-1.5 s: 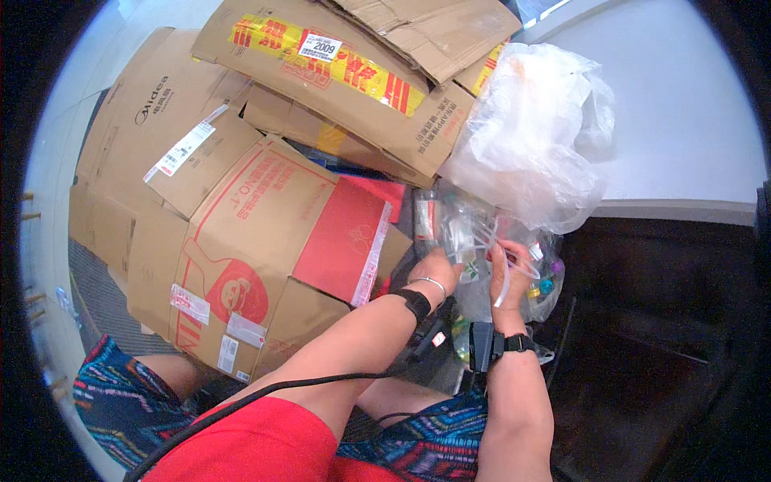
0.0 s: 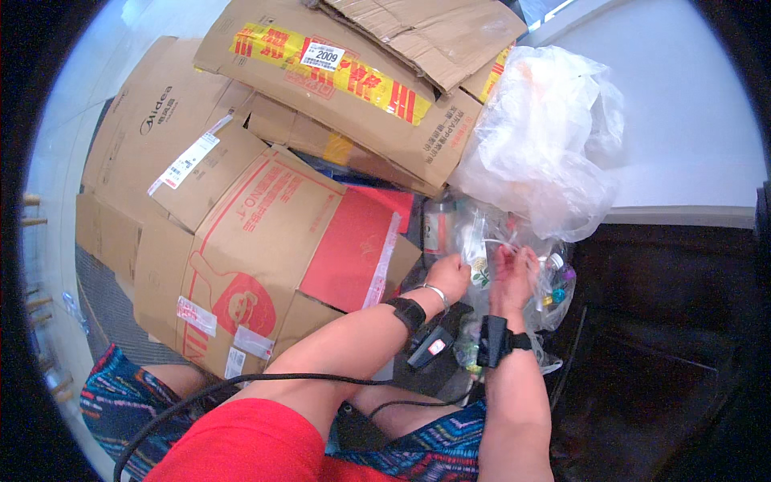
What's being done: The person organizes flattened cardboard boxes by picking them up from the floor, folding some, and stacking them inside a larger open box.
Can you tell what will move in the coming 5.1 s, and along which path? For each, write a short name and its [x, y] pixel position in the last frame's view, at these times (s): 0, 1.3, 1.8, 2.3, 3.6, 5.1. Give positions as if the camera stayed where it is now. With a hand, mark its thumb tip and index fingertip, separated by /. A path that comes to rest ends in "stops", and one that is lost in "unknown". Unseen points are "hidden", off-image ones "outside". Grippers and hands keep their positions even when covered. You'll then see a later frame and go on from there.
flattened brown box with red print: [271, 251] [271, 251] [284, 261] hidden [272, 273] [290, 260]
large Midea cardboard box: [147, 145] [147, 145] [147, 145] [157, 172] [119, 200] [63, 222]
clear plastic bag of recyclables: [506, 265] [484, 252] [488, 260] stops
left hand: [461, 264]/[457, 272] [450, 265]/[444, 266] [88, 194]/[91, 202] [156, 286]/[160, 290] [99, 280]/[108, 291] [183, 274]/[185, 258]
right hand: [517, 249]/[521, 246] [506, 267]/[505, 262] [380, 279]/[391, 260] unknown

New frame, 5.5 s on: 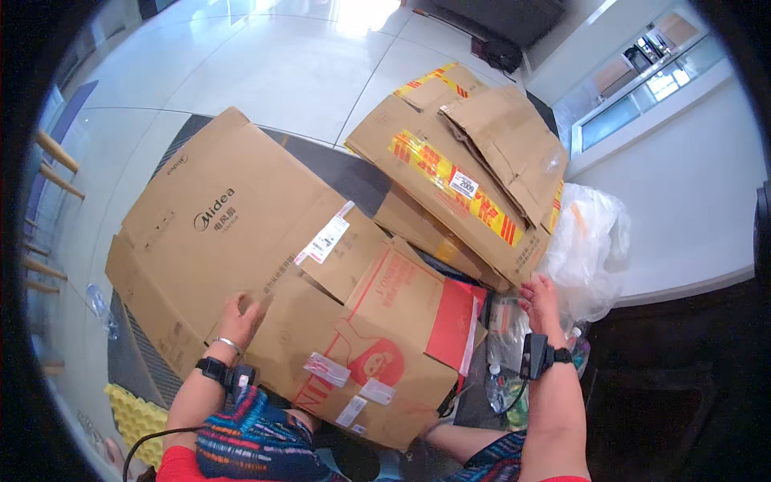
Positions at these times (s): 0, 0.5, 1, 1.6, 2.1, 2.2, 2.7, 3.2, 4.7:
flattened brown box with red print: [361, 325] [352, 329] [369, 328] [364, 328] [359, 307] [358, 289] [496, 185] [502, 163] [513, 157]
left hand: [265, 314]/[249, 297] [254, 339]/[235, 309] [279, 305]/[265, 264] [290, 332]/[291, 318] [259, 337]/[263, 320] [250, 331]/[255, 313] [330, 180]/[331, 147] [464, 132]/[445, 135] [312, 332]/[299, 331]
right hand: [530, 279]/[528, 278] [459, 352]/[444, 352] [453, 347]/[466, 341] [448, 353]/[423, 361] [453, 354]/[435, 347] [463, 348]/[446, 335] [636, 222]/[604, 204] [520, 208]/[535, 181] [399, 377]/[399, 383]

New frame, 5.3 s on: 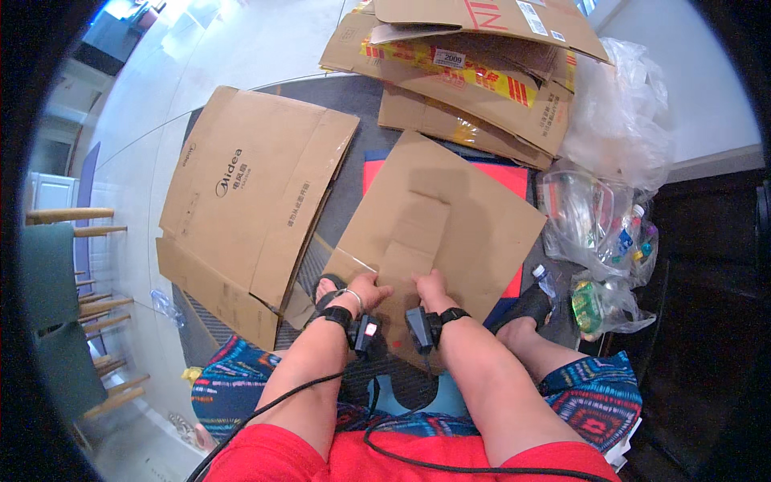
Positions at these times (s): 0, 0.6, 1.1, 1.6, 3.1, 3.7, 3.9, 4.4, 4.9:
large Midea cardboard box: [247, 199] [247, 199] [247, 199] [247, 199] [232, 212] [210, 195] [208, 193] stops
plain flattened cardboard with two holes: [431, 235] [421, 245] [420, 252] [443, 245] [437, 262] [379, 245] [365, 248] [341, 213] [348, 199]
narrow brown cardboard strip: [412, 247] [481, 271] [452, 283] [500, 266] [514, 273] [448, 245] [434, 229] [377, 175] [378, 158]
left hand: [389, 288]/[383, 283] [351, 274]/[340, 270] [338, 276]/[328, 272] [263, 232]/[257, 223] [252, 278]/[253, 272] [199, 248]/[198, 241] [199, 248]/[196, 244] [206, 254]/[205, 248] [210, 263]/[208, 259]
right hand: [408, 273]/[415, 272] [482, 288]/[494, 288] [452, 299]/[456, 304] [469, 280]/[485, 275] [539, 300]/[542, 269] [495, 272]/[493, 233] [484, 246]/[477, 218] [424, 182]/[423, 168] [430, 168]/[428, 153]

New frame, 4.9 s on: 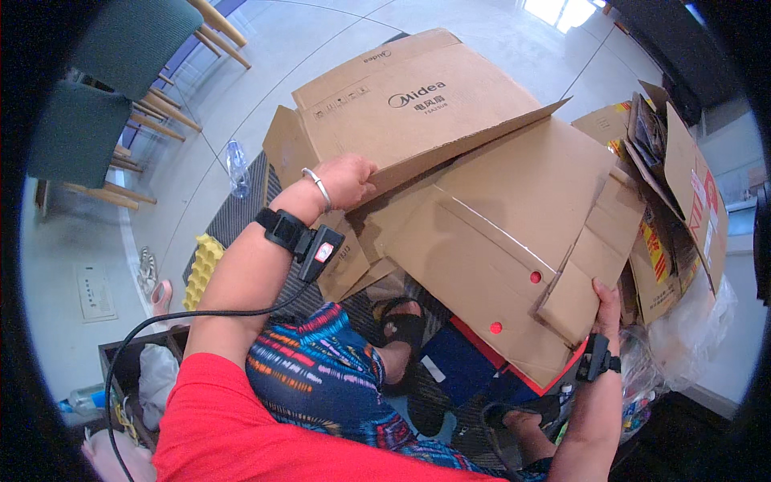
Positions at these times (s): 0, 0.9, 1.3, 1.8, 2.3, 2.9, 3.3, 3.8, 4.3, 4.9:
large Midea cardboard box: [410, 120] [409, 126] [413, 129] [407, 131] [400, 133] [400, 131] [376, 116] stops
plain flattened cardboard with two holes: [512, 241] [457, 205] [451, 201] [453, 198] [484, 206] stops
narrow brown cardboard strip: [593, 255] [487, 219] [474, 212] [469, 211] [469, 233] [484, 409] stops
flattened red and navy gift box: [476, 355] [476, 355] [476, 355] [476, 355] [476, 355] [476, 355] [575, 327] [555, 319] [595, 360] [611, 458]
left hand: [371, 189]/[369, 183] [394, 201]/[390, 197] [406, 210]/[399, 210] [406, 218]/[404, 214] [399, 221]/[401, 215] [404, 238]/[409, 222] [500, 290]/[499, 283] [467, 299]/[458, 281] [494, 320]/[497, 302] [503, 330]/[518, 299]
right hand: [597, 282]/[596, 266] [464, 251]/[471, 237] [429, 237]/[423, 242] [457, 230]/[458, 241] [476, 252]/[479, 248] [499, 344]/[517, 334] [500, 337]/[521, 336] [511, 345]/[510, 347] [519, 352]/[523, 343] [583, 360]/[594, 349]

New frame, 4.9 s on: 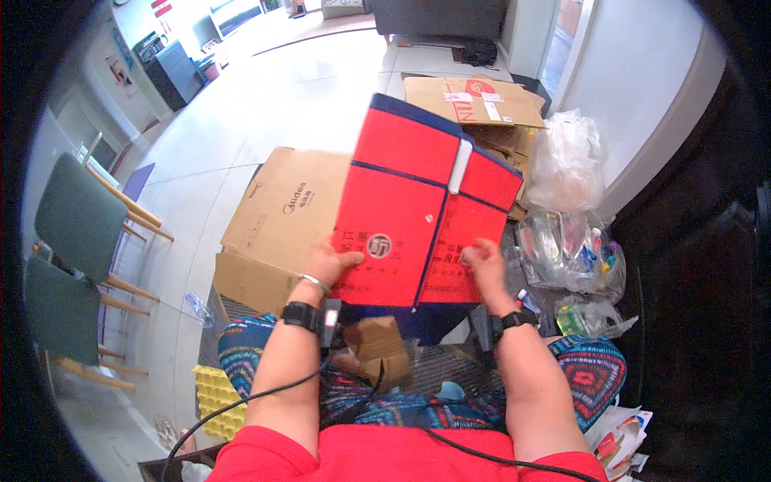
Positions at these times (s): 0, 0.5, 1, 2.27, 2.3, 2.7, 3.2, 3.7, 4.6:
flattened brown box with red print: [472, 101] [472, 101] [472, 101] [472, 101] [472, 101] [472, 101] [472, 101] [472, 101] [459, 116]
flattened red and navy gift box: [424, 223] [384, 182] [373, 183] [501, 153] [500, 150] [516, 162] [579, 149] [643, 199] [653, 221]
left hand: [362, 255]/[359, 237] [314, 222]/[305, 204] [320, 223]/[310, 210] [387, 241]/[411, 231] [386, 238]/[409, 227] [444, 240]/[444, 220] [488, 226]/[492, 222] [443, 134]/[444, 155] [441, 141]/[440, 137]
right hand: [467, 250]/[476, 241] [537, 224]/[548, 225] [519, 220]/[526, 221] [594, 221]/[584, 207] [603, 223]/[592, 209] [629, 229]/[611, 213] [633, 244]/[636, 228] [663, 288]/[669, 281] [660, 321]/[673, 313]

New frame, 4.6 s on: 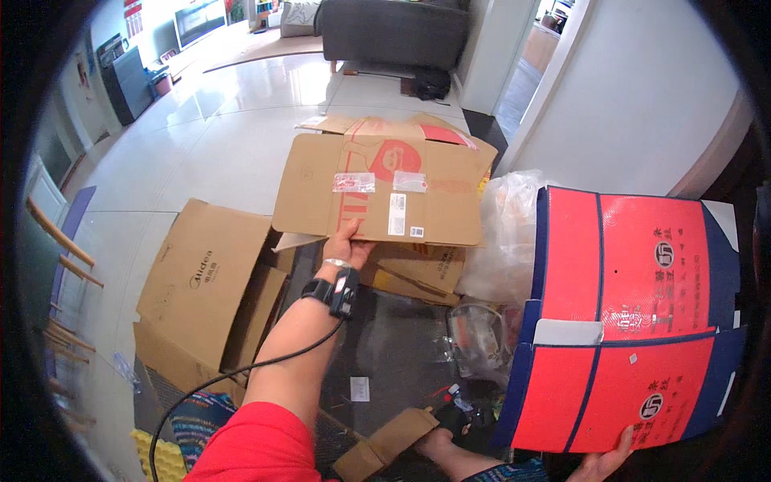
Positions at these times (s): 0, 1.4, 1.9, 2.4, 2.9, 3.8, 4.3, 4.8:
flattened brown box with red print: [383, 183] [196, 324] [187, 329] stops
flattened red and navy gift box: [626, 328] [630, 320] [623, 322] [619, 316] [612, 316] [604, 324] [609, 324] [603, 317]
left hand: [356, 219]/[358, 210] [190, 372]/[196, 374] [161, 363]/[147, 358] unknown
right hand: [616, 436]/[634, 420] [627, 415]/[641, 401] [624, 413]/[636, 398] [623, 411]/[630, 397] stops

